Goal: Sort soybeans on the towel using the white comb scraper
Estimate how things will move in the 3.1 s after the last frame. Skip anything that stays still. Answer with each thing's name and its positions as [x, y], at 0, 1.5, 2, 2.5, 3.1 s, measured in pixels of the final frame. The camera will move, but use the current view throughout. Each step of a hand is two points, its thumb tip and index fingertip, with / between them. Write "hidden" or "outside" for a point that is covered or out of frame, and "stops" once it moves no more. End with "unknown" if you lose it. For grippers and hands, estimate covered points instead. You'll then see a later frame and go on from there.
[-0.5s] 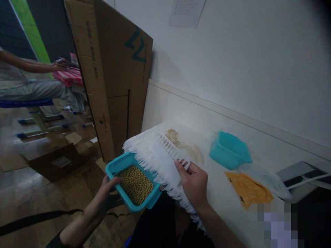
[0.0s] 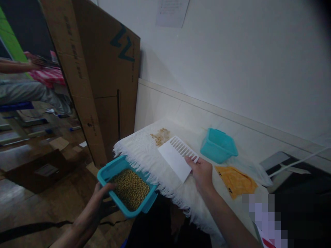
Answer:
white comb scraper: [178, 157] [184, 142] [185, 141] [183, 143] [178, 144]
right hand: [184, 156]/[184, 159] [190, 142]/[190, 149] [191, 142]/[190, 148] [187, 143]/[188, 151] [184, 145]/[189, 154]

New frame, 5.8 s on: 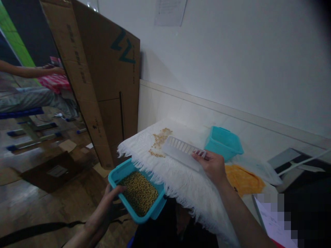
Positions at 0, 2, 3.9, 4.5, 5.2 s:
white comb scraper: [183, 152] [180, 160] [175, 157] [177, 156] [175, 154]
right hand: [192, 152]/[192, 155] [189, 162]/[189, 164] [184, 161]/[183, 164] [185, 159]/[185, 162] [183, 158]/[183, 160]

